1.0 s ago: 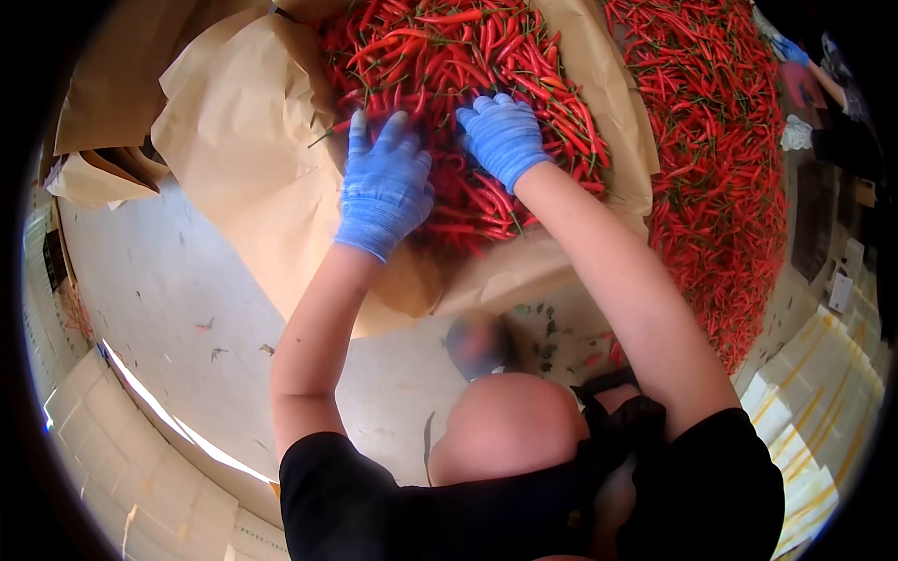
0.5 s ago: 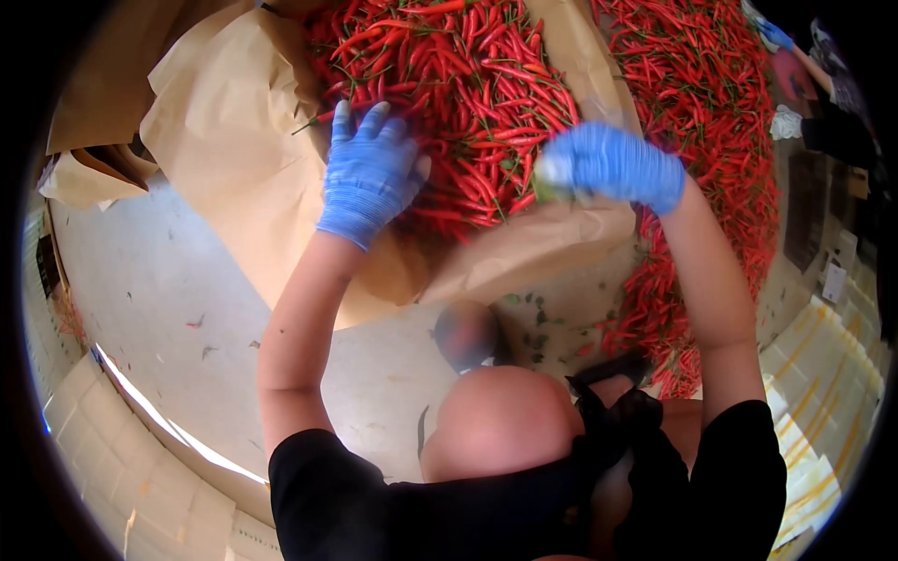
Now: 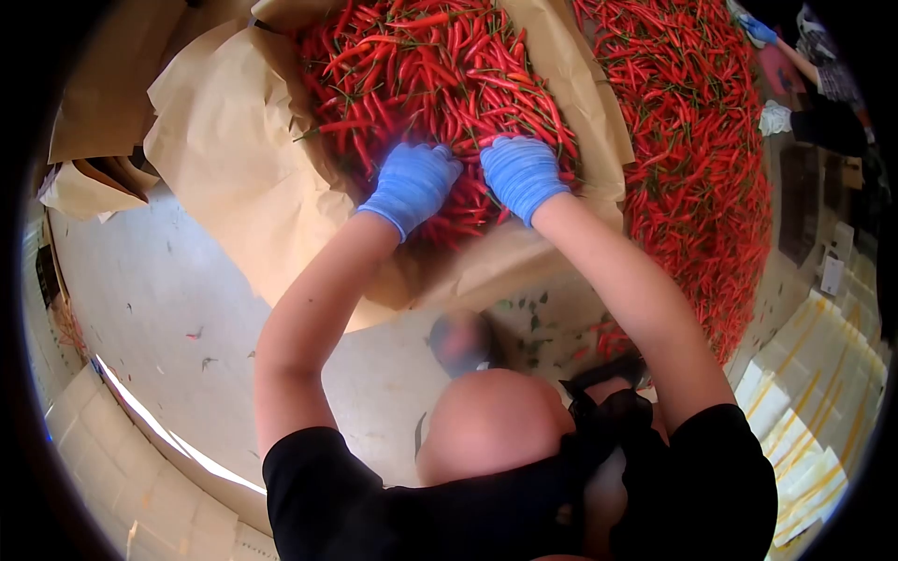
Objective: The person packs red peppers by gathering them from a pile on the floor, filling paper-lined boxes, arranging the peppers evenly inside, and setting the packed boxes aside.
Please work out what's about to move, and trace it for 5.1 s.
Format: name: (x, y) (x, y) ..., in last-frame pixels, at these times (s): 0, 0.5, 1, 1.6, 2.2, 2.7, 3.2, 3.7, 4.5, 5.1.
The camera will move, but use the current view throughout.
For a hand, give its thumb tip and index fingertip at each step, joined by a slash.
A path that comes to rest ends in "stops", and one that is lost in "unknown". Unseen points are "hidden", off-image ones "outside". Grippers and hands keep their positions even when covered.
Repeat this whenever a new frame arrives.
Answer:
batch of red chili peppers: (435, 112) (432, 101) (420, 104) (424, 103) (444, 100) (439, 97) (436, 96) (437, 97) (434, 99) (449, 96)
left hand: (441, 181)/(449, 168) (496, 251)/(494, 237) (327, 94)/(324, 74) (434, 97)/(447, 75) (435, 70)/(449, 57) (433, 58)/(442, 46) (436, 58)/(428, 42) (455, 77)/(452, 50) (462, 85)/(466, 69) (479, 299)/(511, 285)
right hand: (493, 167)/(496, 164) (574, 272)/(560, 260) (502, 79)/(496, 67) (508, 79)/(506, 76) (504, 85)/(505, 80) (491, 63)/(494, 58) (513, 98)/(499, 85) (505, 101)/(499, 88) (504, 114)/(504, 109) (596, 269)/(582, 260)

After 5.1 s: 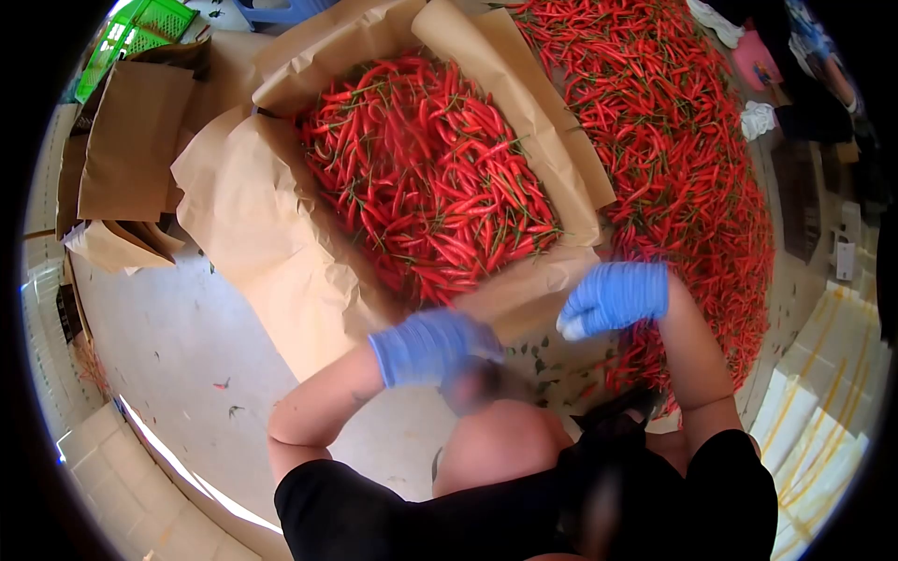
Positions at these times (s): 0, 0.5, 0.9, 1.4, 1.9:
left hand: (466, 348)/(493, 334) (436, 151)/(434, 140) (438, 139)/(432, 135) (453, 143)/(446, 134) (525, 387)/(530, 376)
right hand: (571, 312)/(559, 305) (474, 152)/(473, 152) (483, 160)/(486, 160) (652, 281)/(647, 274) (597, 349)/(594, 339)

